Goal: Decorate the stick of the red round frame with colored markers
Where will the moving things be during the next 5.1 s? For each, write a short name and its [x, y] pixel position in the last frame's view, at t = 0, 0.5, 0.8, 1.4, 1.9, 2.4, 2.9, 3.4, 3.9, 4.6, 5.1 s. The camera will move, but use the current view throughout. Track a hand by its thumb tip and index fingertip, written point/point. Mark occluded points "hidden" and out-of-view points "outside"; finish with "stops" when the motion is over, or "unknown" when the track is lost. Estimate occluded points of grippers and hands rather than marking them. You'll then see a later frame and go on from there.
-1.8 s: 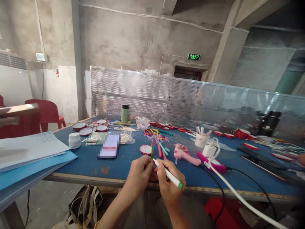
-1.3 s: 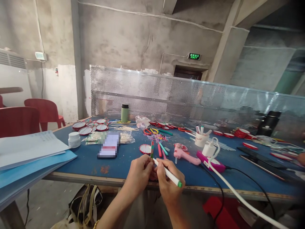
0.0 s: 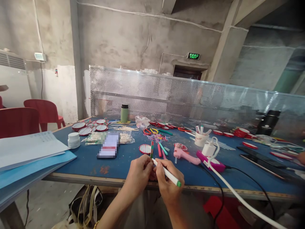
white marker with green end: [166, 172] [172, 174] [177, 170] [175, 171] [172, 170] [171, 170] [171, 168] [173, 162] [173, 158] [174, 164] [173, 164]
left hand: [153, 162]/[152, 170] [154, 163]/[155, 166] [154, 163]/[155, 165] [155, 159]/[152, 163] [156, 159]/[154, 162] [155, 161]/[152, 164] [155, 161]/[152, 164] [155, 159]/[152, 162] [154, 160]/[154, 163] stops
right hand: [160, 163]/[155, 163] [164, 164]/[160, 162] [169, 159]/[165, 156] [169, 162]/[163, 160] [166, 162]/[160, 160] [163, 162]/[159, 160] [164, 162]/[159, 157] [165, 153]/[159, 147] [165, 152]/[165, 147] [166, 154]/[162, 154] [164, 156]/[161, 154]

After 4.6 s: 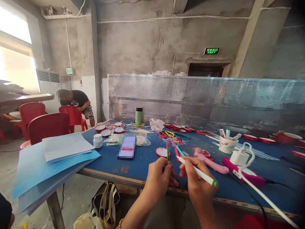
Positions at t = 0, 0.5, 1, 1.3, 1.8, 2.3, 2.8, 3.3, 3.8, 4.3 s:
white marker with green end: [197, 171] [195, 171] [195, 177] [191, 177] [189, 177] [188, 176] [191, 176] [189, 176] stops
right hand: [186, 160]/[182, 159] [184, 162]/[181, 159] [183, 166]/[178, 166] [181, 166]/[176, 167] [180, 166]/[175, 168] [179, 166]/[174, 168] [181, 165]/[176, 167] stops

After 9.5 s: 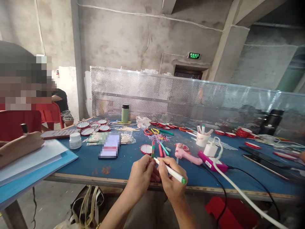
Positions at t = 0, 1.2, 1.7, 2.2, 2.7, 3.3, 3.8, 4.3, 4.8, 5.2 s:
white marker with green end: [170, 170] [169, 169] [169, 168] [172, 170] [169, 170] [171, 171] [170, 169] [171, 170] [177, 171] [175, 165]
right hand: [162, 161]/[157, 163] [161, 159]/[157, 160] [162, 159]/[158, 159] [164, 160]/[160, 160] [162, 161]/[157, 161] [162, 160]/[158, 162] [164, 159]/[159, 160] [163, 160]/[158, 161] [169, 159]/[164, 156] [168, 157]/[163, 154]

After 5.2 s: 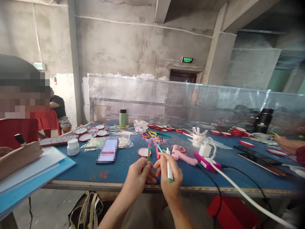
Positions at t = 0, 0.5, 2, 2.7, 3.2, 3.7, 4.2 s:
white marker with green end: [169, 166] [174, 164] [167, 158] [166, 158] [164, 158] stops
left hand: [154, 163]/[152, 170] [153, 163]/[150, 166] [154, 160]/[151, 162] [154, 158]/[152, 163] stops
right hand: [163, 158]/[158, 156] [166, 156]/[160, 155] [159, 152]/[157, 155] [158, 153]/[156, 156] stops

